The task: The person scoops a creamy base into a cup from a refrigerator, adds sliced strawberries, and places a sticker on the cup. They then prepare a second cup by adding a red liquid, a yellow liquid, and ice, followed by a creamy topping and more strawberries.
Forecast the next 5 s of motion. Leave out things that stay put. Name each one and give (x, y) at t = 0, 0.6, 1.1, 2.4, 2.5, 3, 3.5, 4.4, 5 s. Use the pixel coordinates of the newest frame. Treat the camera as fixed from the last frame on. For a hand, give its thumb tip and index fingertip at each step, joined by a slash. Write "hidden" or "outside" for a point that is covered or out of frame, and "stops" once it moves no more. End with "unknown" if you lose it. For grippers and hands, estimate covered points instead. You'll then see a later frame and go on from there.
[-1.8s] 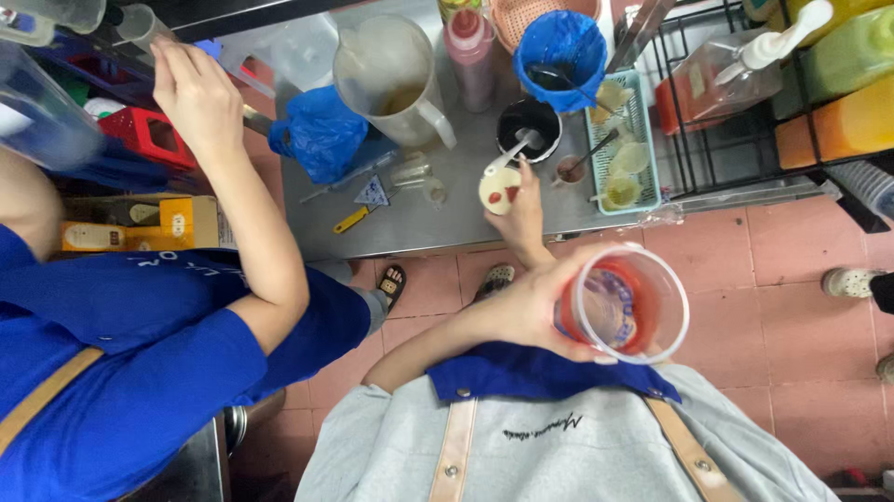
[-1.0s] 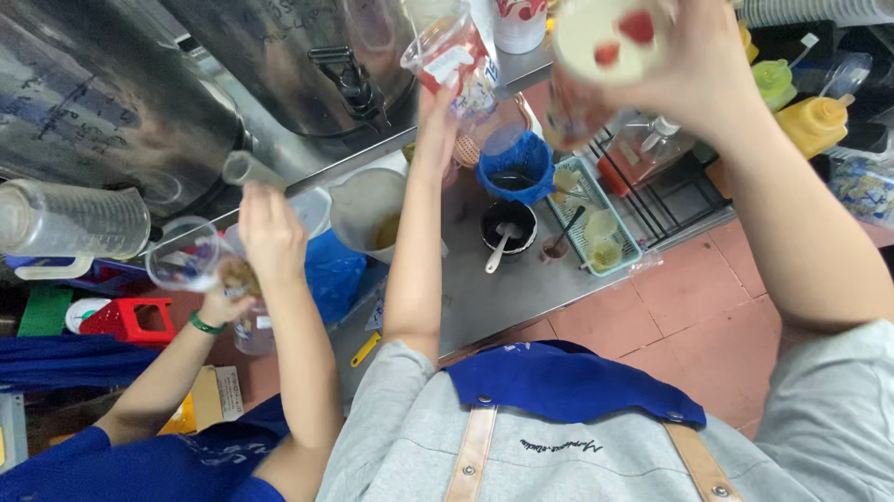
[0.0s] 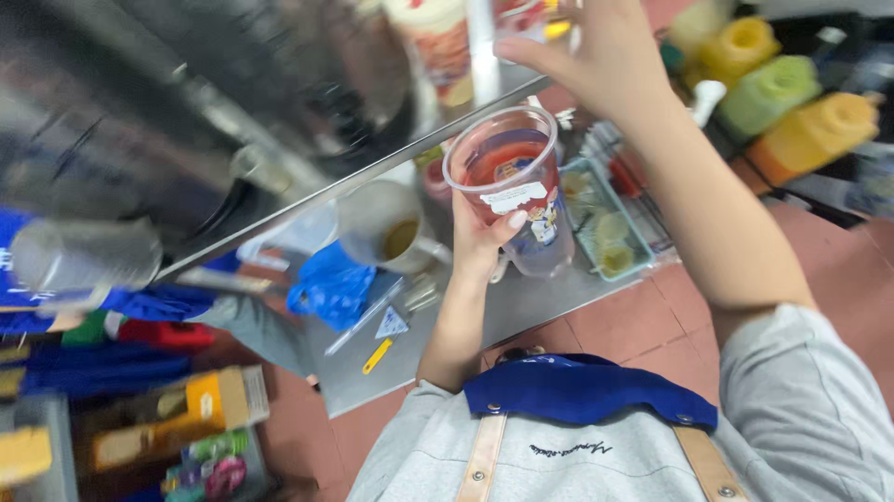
clear plastic cup with red syrup coating: (514, 188) outside outside outside outside outside outside hidden outside
left hand: (525, 215)/(485, 136) outside outside outside outside outside outside unknown
right hand: (516, 56)/outside outside outside outside outside outside outside outside outside

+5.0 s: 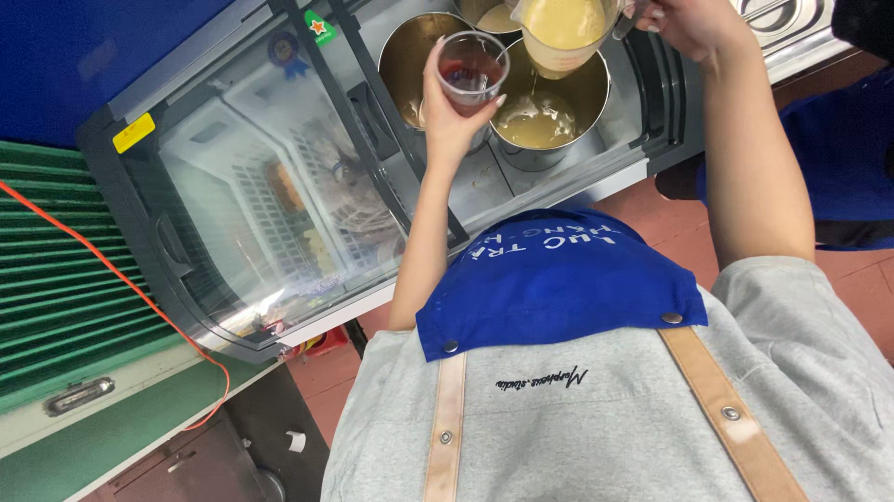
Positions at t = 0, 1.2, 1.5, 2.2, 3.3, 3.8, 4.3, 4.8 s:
clear plastic cup with red syrup coating: (471, 71) (512, 61) (525, 45) (455, 8) (632, 295) outside outside outside
clear plastic measuring jug: (564, 28) (550, 16) (545, 13) outside (613, 179) hidden hidden hidden
left hand: (499, 101)/(438, 42) (529, 94)/(496, 15) (555, 68)/outside (498, 24)/outside (627, 267)/(653, 226) outside outside outside

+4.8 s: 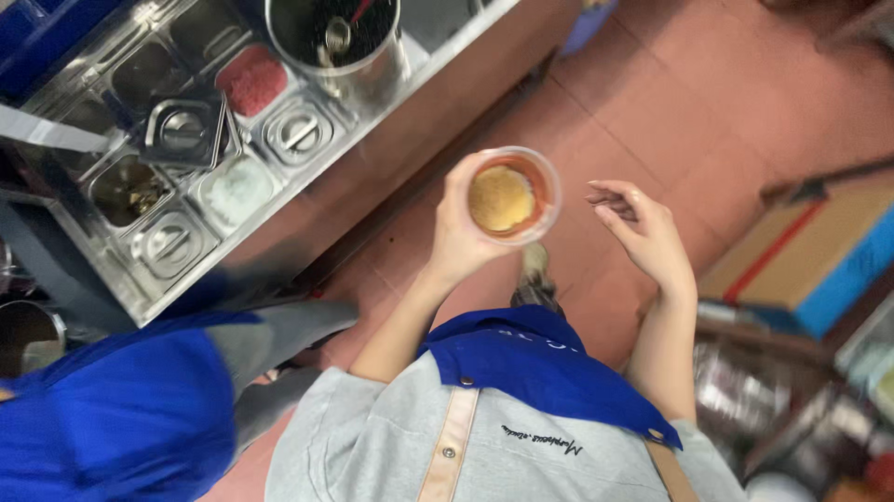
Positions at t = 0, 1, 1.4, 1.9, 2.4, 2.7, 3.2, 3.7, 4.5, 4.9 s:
clear plastic cup with red syrup coating: (511, 197) (457, 9) outside outside (437, 36) (447, 21) (441, 21) (438, 33) (447, 16) outside
metal ice scoop: hidden hidden hidden hidden (460, 23) outside (450, 24) (438, 58) outside hidden
left hand: (532, 235)/(482, 156) (480, 8)/(432, 3) (479, 1)/outside (475, 9)/outside (456, 29)/(415, 37) (462, 26)/(426, 10) (461, 17)/(418, 20) (459, 28)/(415, 37) (464, 22)/(421, 14) outside
right hand: (596, 208)/(591, 183) (474, 27)/(480, 22) (479, 7)/outside (414, 62)/(407, 56) (486, 6)/(475, 4) outside (462, 12)/(462, 14) (457, 49)/(450, 47) outside (514, 7)/(505, 3)

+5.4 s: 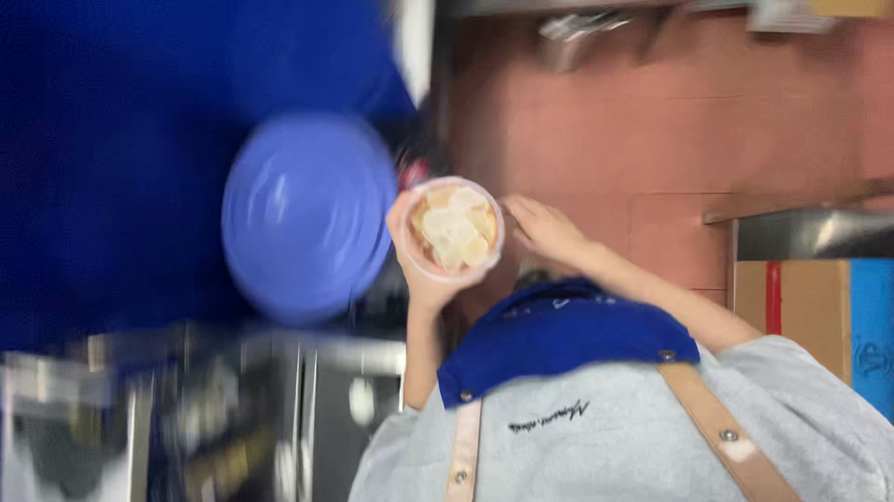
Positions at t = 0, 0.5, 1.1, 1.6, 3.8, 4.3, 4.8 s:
clear plastic cup with red syrup coating: (453, 229) outside outside outside hidden hidden hidden
left hand: (496, 258)/(420, 198) outside outside outside unknown
right hand: (514, 222)/(514, 211) outside outside outside unknown

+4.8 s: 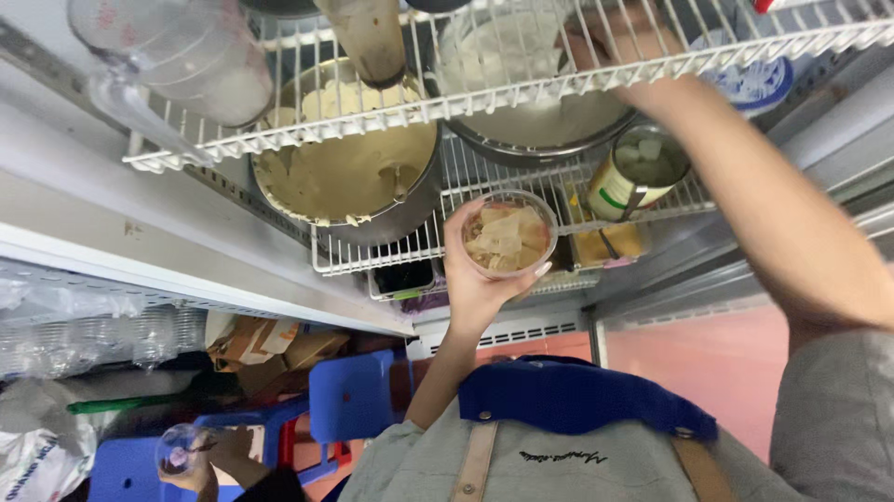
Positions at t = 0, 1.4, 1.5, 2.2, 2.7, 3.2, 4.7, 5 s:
clear plastic cup with red syrup coating: (507, 237) (533, 211) (527, 208) (511, 220) (532, 191) (528, 183) (504, 210) (485, 220)
long-handled metal cream spoon: hidden (566, 68) (572, 68) (574, 126) (579, 170) (587, 162) (541, 82) (534, 119)
left hand: (540, 271)/(478, 201) (570, 237)/(502, 174) (564, 236)/(493, 173) (548, 237)/(481, 183) (568, 212)/(507, 149) (566, 207)/(497, 139) (541, 237)/(477, 174) (524, 243)/(458, 187)

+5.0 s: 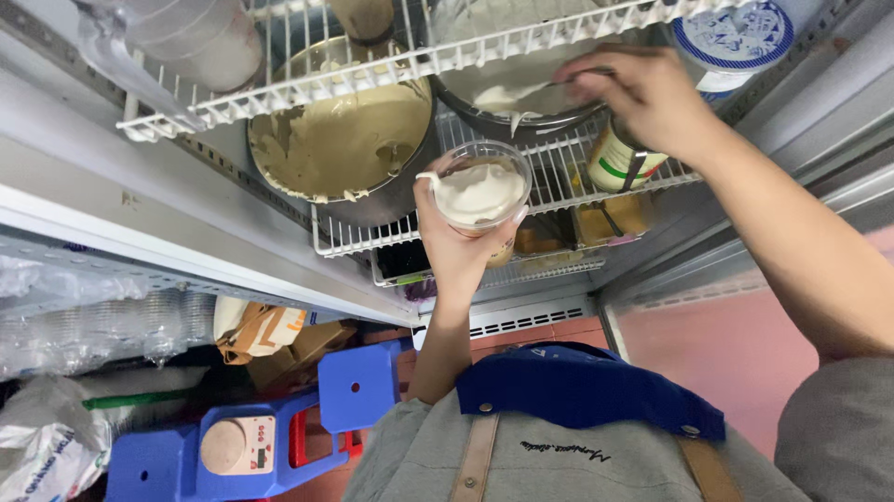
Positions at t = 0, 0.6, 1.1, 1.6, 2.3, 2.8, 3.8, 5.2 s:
clear plastic cup with red syrup coating: (481, 192) (509, 179) (511, 182) (526, 192) (538, 191) (510, 194) (508, 191) (524, 308)
long-handled metal cream spoon: (528, 91) (553, 68) (573, 168) (616, 148) (564, 44) (533, 77) (562, 172) hidden
left hand: (521, 215)/(452, 160) (545, 200)/(481, 147) (553, 212)/(487, 145) (567, 225)/(499, 157) (578, 215)/(512, 159) (549, 216)/(484, 168) (551, 213)/(478, 161) (545, 365)/(510, 249)
right hand: (586, 83)/(573, 77) (717, 84)/(690, 80) (738, 268)/(723, 242) (781, 299)/(737, 253) (687, 6)/(661, 26) (617, 26)/(593, 49) (746, 237)/(720, 218) (640, 289)/(686, 211)

